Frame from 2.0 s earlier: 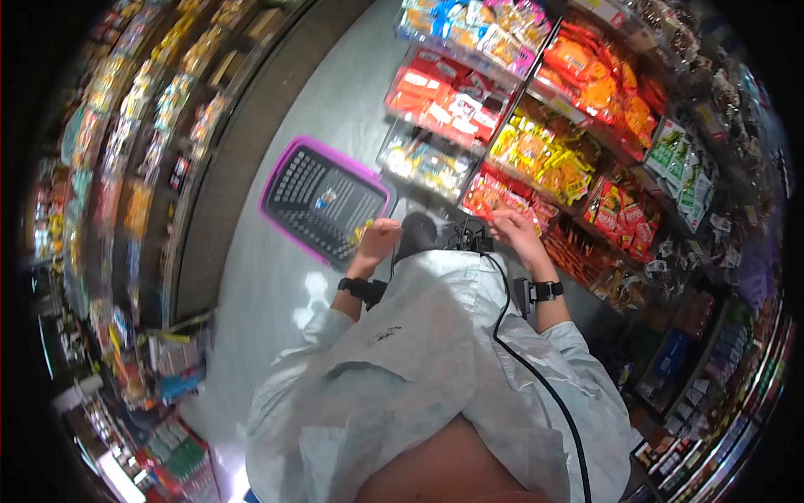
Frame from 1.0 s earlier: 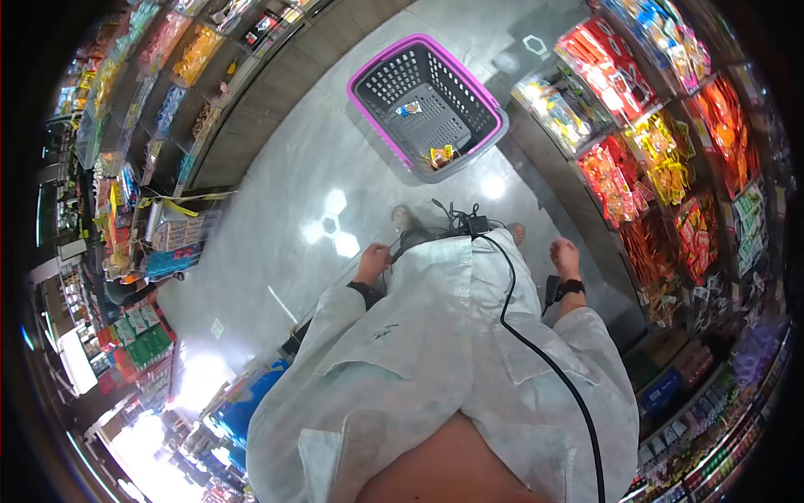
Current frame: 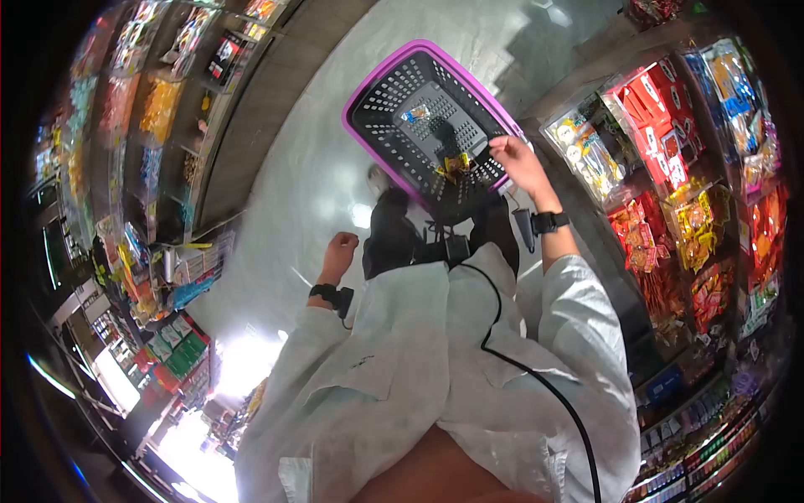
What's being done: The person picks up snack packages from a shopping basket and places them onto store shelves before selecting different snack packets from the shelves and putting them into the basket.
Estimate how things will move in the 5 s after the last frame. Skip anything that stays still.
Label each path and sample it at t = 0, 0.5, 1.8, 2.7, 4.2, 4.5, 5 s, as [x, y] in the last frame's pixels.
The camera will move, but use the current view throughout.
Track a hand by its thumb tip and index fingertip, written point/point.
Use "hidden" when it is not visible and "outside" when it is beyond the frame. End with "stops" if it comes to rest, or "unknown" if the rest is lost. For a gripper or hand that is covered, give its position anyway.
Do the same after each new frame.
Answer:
blue and white snack packet: [416, 113] [416, 113] hidden hidden [428, 131] [401, 128] [328, 125]
green and white snack packet: hidden hidden hidden [444, 171] [429, 130] [434, 133] [337, 123]
yellow snack packet: [455, 165] [455, 165] [449, 167] [452, 174] hidden [447, 178] [450, 197]
yellow snack packet: hidden hidden hidden hidden [432, 123] [408, 119] [342, 112]
left hand: [355, 239]/[354, 239] [409, 96]/[405, 95] [436, 174]/[437, 173] [436, 168]/[439, 167] [422, 132]/[423, 130] [423, 139]/[424, 135] [323, 129]/[328, 122]
right hand: [494, 152]/[491, 145] [464, 136]/[464, 133] [450, 164]/[461, 162] [447, 181]/[455, 173] [442, 186]/[445, 183] [448, 175]/[451, 174] [447, 189]/[447, 194]

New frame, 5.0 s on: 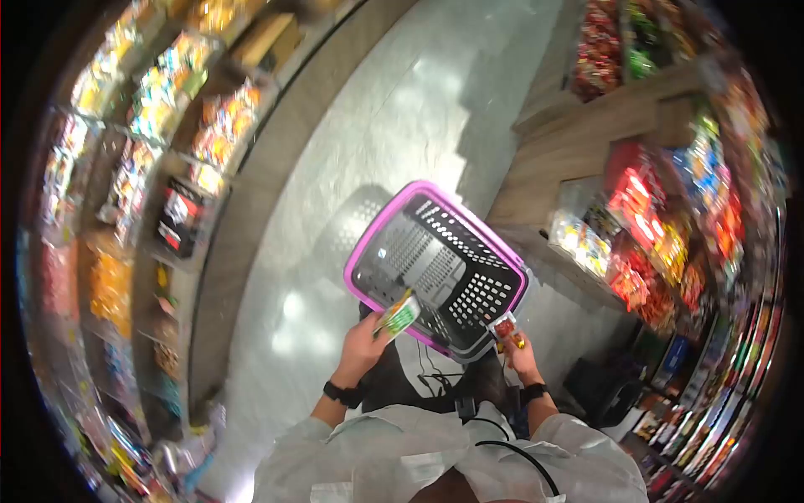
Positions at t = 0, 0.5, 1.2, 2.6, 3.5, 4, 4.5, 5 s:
blue and white snack packet: [387, 319] [404, 450] hidden hidden hidden hidden hidden hidden
green and white snack packet: [401, 317] [429, 442] [590, 454] [664, 406] [699, 319] [698, 302] [682, 272] [692, 278]
yellow snack packet: [513, 342] [557, 436] [586, 484] [660, 418] [699, 329] [700, 295] [689, 288] [692, 295]
yellow snack packet: [401, 302] [427, 433] [598, 444] [669, 401] [704, 310] [703, 280] [687, 277] [694, 286]
small red snack packet: [504, 328] [562, 428] [607, 470] [663, 412] [699, 323] hidden hidden hidden
left hand: [388, 329]/[386, 316] [414, 457]/[412, 444] [585, 463]/[586, 446] [666, 413]/[661, 404] [702, 321]/[697, 319] [703, 297]/[697, 291] [686, 270]/[684, 269] [696, 287]/[694, 282]
right hand: [504, 335]/[504, 338] [559, 437]/[556, 433] [599, 478]/[599, 473] [663, 419]/[665, 412] [704, 326]/[701, 318] [705, 292]/[701, 287] [695, 284]/[691, 278] [701, 287]/[693, 282]

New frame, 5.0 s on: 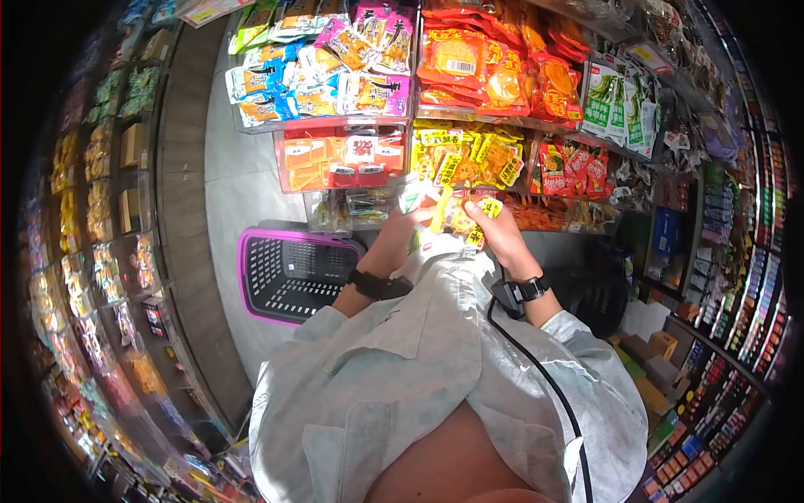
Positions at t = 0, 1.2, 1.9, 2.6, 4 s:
green and white snack packet: [417, 207] [475, 254] [420, 192] [509, 249] [320, 183]
yellow snack packet: [467, 219] [507, 225] [494, 157] hidden hidden
yellow snack packet: [445, 211] [502, 223] hidden hidden hidden
small red snack packet: hidden hidden hidden [537, 222] [349, 165]
left hand: [436, 216]/[441, 207] [484, 239]/[488, 232] [431, 208]/[436, 199] [524, 259]/[527, 225] [340, 187]/[341, 172]
right hand: [468, 204]/[463, 197] [526, 232]/[517, 232] [502, 172]/[497, 162] [538, 227]/[541, 212] [401, 183]/[399, 170]

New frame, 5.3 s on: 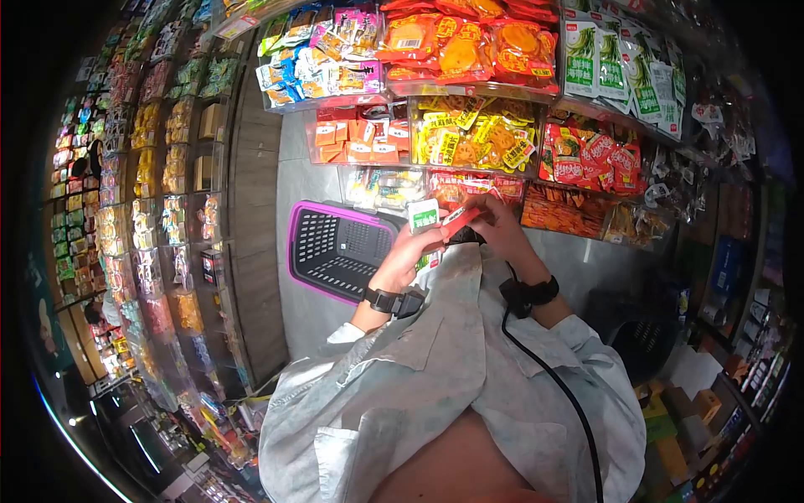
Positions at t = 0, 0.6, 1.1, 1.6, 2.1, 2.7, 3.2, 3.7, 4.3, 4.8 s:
green and white snack packet: [425, 226] [323, 159] [323, 151] [376, 185] [445, 249] [392, 195] [336, 144] [358, 180] [533, 300] [590, 352]
small red snack packet: [460, 221] [372, 159] hidden hidden hidden hidden hidden hidden hidden hidden
small red snack packet: hidden hidden [341, 167] [397, 193] [468, 233] [437, 192] hidden hidden hidden hidden
left hand: [443, 230]/[445, 215] [349, 166]/[353, 155] [336, 158]/[352, 151] [387, 181]/[401, 180] [450, 221]/[462, 225] [412, 194]/[418, 191] [351, 156]/[358, 153] [367, 175]/[381, 171] [527, 285]/[529, 277] [576, 358]/[576, 342]
right hand: [468, 220]/[465, 206] [387, 170]/[385, 157] [412, 184]/[413, 178] [408, 205]/[410, 187] [475, 240]/[481, 230] [443, 211]/[440, 195] [392, 172]/[392, 161] [423, 198]/[426, 189] [541, 305]/[540, 296] [608, 335]/[601, 322]

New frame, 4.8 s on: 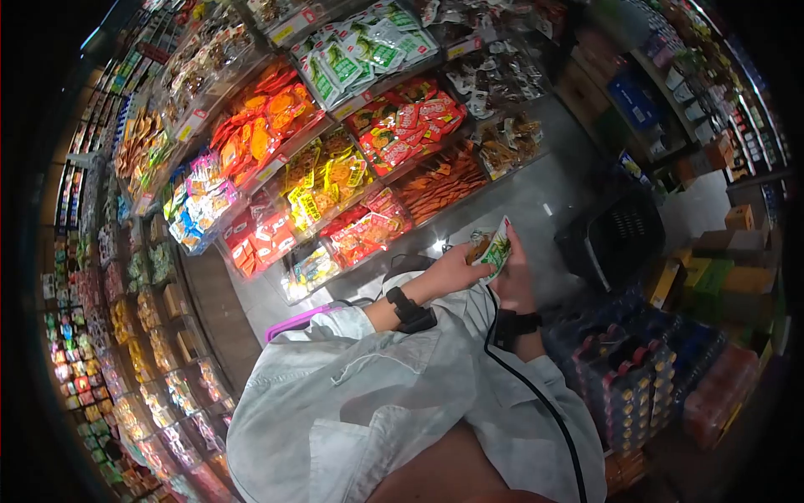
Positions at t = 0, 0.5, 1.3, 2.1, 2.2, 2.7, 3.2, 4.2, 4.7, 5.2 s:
blue and white snack packet: [477, 246] [385, 211] [335, 71] [345, 197] [345, 202] [340, 221] [428, 169] [389, 160] [509, 195] [535, 202]
green and white snack packet: [496, 250] [421, 205] [372, 32] [368, 42] [353, 48] [365, 54] [389, 58] [361, 52] hidden hidden
left hand: [491, 267]/[488, 257] [405, 222]/[407, 218] [354, 72]/[353, 69] [357, 205]/[357, 196] [355, 209]/[356, 199] [353, 228]/[350, 214] [447, 188]/[437, 168] [406, 172]/[403, 163] [517, 207]/[505, 206] [538, 222]/[532, 224]
right hand: [511, 226]/[493, 223] [423, 214]/[417, 207] [380, 36]/[386, 33] [384, 71]/[388, 46] [368, 76]/[372, 59] [407, 97]/[401, 87] [406, 68]/[405, 68] [441, 151]/[431, 145] [519, 200]/[510, 191] [547, 212]/[541, 205]

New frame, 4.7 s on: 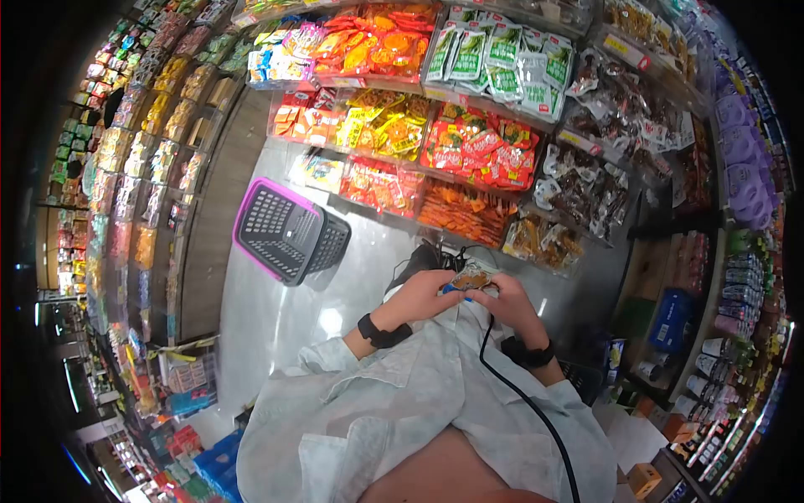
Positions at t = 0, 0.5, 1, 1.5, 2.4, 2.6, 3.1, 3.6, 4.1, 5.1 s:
blue and white snack packet: [469, 283] [482, 308] [458, 319] [402, 369] [526, 378] [538, 368] [485, 314] [382, 277] [372, 244] hidden
left hand: [461, 297]/[458, 285] [463, 322]/[459, 318] [442, 336]/[436, 333] [389, 370]/[392, 363] [523, 390]/[520, 373] [541, 386]/[534, 371] [491, 332]/[487, 316] [394, 289]/[392, 271] [361, 248]/[360, 248] [271, 263]/[268, 253]
right hand: [470, 294]/[473, 281] [482, 323]/[487, 314] [464, 330]/[472, 320] [399, 392]/[405, 376] [532, 387]/[536, 379] [543, 371]/[545, 361] [492, 323]/[491, 299] [385, 284]/[379, 259] [386, 265]/[389, 257] [287, 95]/[286, 95]

